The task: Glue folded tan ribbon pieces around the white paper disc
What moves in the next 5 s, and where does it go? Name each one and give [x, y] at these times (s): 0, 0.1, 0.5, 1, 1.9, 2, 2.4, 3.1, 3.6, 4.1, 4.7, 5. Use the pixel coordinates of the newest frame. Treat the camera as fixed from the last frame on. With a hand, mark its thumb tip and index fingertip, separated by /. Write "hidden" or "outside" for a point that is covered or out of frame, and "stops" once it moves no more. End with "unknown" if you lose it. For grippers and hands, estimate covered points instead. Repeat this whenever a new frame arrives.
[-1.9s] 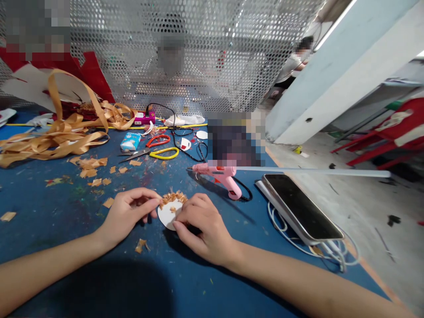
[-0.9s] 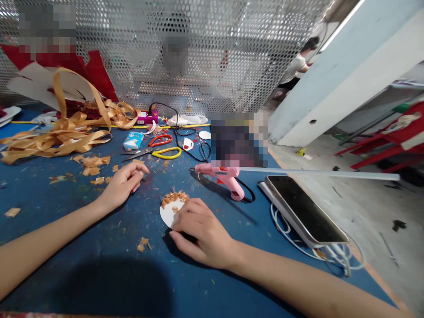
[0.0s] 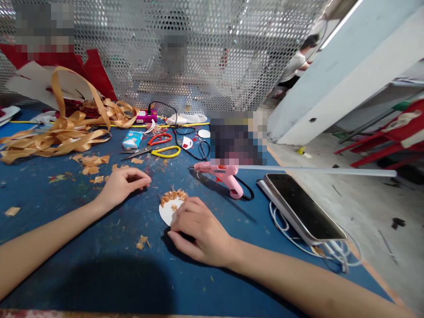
white paper disc with tan ribbon fringe: [173, 210] [173, 210] [173, 210] [173, 210] [173, 209] [174, 209] [173, 209] [174, 210] [180, 195] stops
pink hot glue gun: [224, 170] [224, 170] [224, 170] [224, 170] [224, 170] [224, 170] [224, 170] [224, 170] [224, 170] [224, 170] [224, 170] [250, 179]
small frayed tan ribbon piece: [142, 242] [142, 242] [142, 242] [142, 242] [142, 242] [142, 242] [142, 242] [142, 242] [142, 242] [164, 231] [169, 222] [170, 221]
left hand: [151, 179]/[148, 183] [150, 177]/[148, 181] [145, 175]/[151, 176] [146, 171]/[148, 173] [141, 168]/[134, 185] [144, 171]/[142, 183] [147, 174]/[148, 185] [158, 196]/[155, 198] [145, 237]/[147, 233] [160, 222]/[156, 232] [160, 222]/[161, 224] [152, 242]/[160, 236]
right hand: [170, 231]/[173, 238] [170, 231]/[173, 238] [169, 232]/[173, 238] [169, 233]/[173, 239] [168, 236]/[173, 239] [168, 236]/[174, 239] [169, 235]/[170, 237] [175, 223]/[168, 219] [189, 218]/[180, 223] [222, 214]/[231, 220] [224, 185]/[232, 187] [225, 193]/[240, 201]

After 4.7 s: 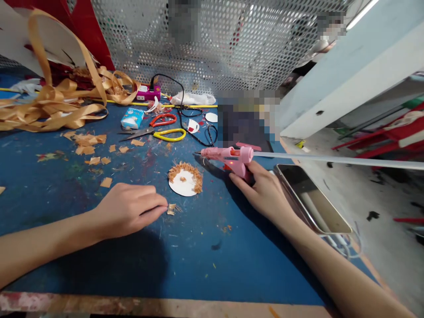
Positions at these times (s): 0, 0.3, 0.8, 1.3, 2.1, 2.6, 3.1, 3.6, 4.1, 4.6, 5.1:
pink hot glue gun: [233, 156] [265, 167] [229, 205] [226, 207] [230, 208] [230, 201] [230, 205] [231, 206] [231, 205] [256, 173] [261, 168]
left hand: [163, 209]/[162, 211] [152, 230]/[162, 223] [158, 233]/[169, 215] [157, 230]/[169, 215] [159, 228]/[170, 215] [158, 227]/[169, 215] [159, 231]/[169, 217] [157, 232]/[168, 217] [157, 231]/[168, 216] [156, 225]/[168, 212] [170, 211]/[163, 215]
right hand: [232, 173]/[239, 175] [234, 182]/[248, 190] [216, 203]/[223, 204] [218, 199]/[222, 205] [218, 200]/[223, 207] [214, 202]/[223, 203] [220, 200]/[225, 204] [227, 198]/[228, 204] [223, 197]/[228, 204] [231, 184]/[250, 199] [232, 182]/[250, 191]

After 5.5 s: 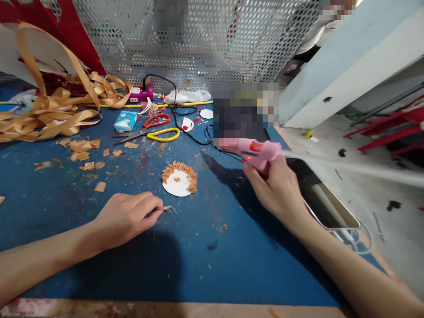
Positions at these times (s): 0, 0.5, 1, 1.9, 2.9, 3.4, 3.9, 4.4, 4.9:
pink hot glue gun: [254, 150] [219, 175] stops
small frayed tan ribbon piece: [167, 208] [167, 197] [180, 215] [180, 212] [177, 215] [179, 216] [175, 235] stops
left hand: [161, 207]/[158, 213] [161, 199]/[159, 205] [167, 218]/[168, 218] [170, 215]/[169, 216] [170, 209]/[163, 217] [165, 212]/[161, 215] [164, 216]/[166, 221] [166, 204]/[166, 213] [165, 206]/[165, 214]
right hand: [243, 166]/[249, 165] [226, 189]/[225, 191] [179, 217]/[173, 211] [198, 206]/[182, 194] [195, 223]/[175, 203] [187, 214]/[181, 196] [191, 212]/[184, 197] [181, 232]/[179, 233] [184, 228]/[181, 229]

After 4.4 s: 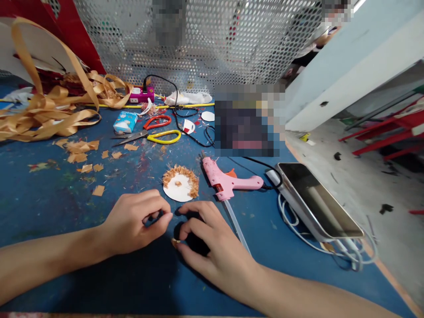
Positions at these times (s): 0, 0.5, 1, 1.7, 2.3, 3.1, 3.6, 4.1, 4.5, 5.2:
small frayed tan ribbon piece: [175, 242] [174, 242] [174, 242] [178, 235] [180, 233] hidden hidden [180, 228] [181, 232] [177, 182]
left hand: [167, 211]/[167, 219] [166, 213]/[166, 221] [166, 211]/[167, 219] [170, 230]/[172, 236] [173, 228]/[174, 237] [172, 233]/[176, 243] [172, 234]/[176, 244] [173, 222]/[176, 232] [173, 229]/[182, 233] [173, 178]/[176, 179]
right hand: [182, 240]/[181, 241] [186, 236]/[183, 238] [183, 234]/[179, 244] [191, 232]/[184, 239] [187, 232]/[184, 237] [189, 236]/[184, 244] [189, 237]/[184, 245] [188, 233]/[188, 230] [189, 229]/[187, 235] [185, 266]/[181, 272]

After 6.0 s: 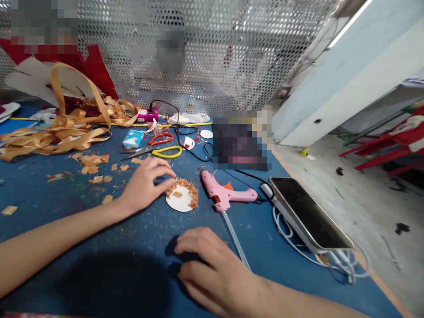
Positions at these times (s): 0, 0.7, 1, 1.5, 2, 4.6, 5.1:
pink hot glue gun: [219, 193] [219, 193] [235, 187] [268, 182] [246, 233] [233, 237] [199, 233]
small tan ribbon square: [136, 161] [154, 188] [164, 204] [186, 237] [184, 232] [185, 234] [186, 236]
left hand: [173, 176]/[172, 178] [141, 162]/[142, 167] [138, 156]/[138, 160] [181, 235]/[179, 235] [166, 241]/[175, 233] [165, 242]/[178, 239] [165, 252]/[179, 241]
right hand: [190, 270]/[184, 276] [244, 201]/[226, 185] [243, 195]/[236, 184] [249, 187]/[253, 186] [228, 212]/[238, 219] [222, 221]/[244, 234] [214, 220]/[238, 239]

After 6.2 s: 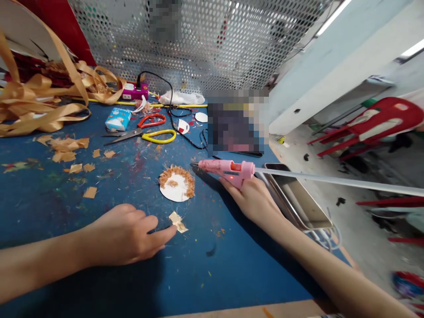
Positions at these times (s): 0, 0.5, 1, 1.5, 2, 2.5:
small tan ribbon square: [181, 227] [180, 228] [179, 225] [181, 226] [186, 242] [187, 241]
left hand: [157, 242]/[172, 231] [158, 241]/[173, 231] [162, 234]/[173, 217] [163, 225]/[166, 208] [179, 237]/[181, 255] [180, 237]/[181, 247]
right hand: [221, 177]/[224, 185] [239, 202]/[247, 198] [188, 231]/[189, 230] [190, 226]/[190, 229] [210, 252]/[194, 248] [203, 254]/[192, 250]

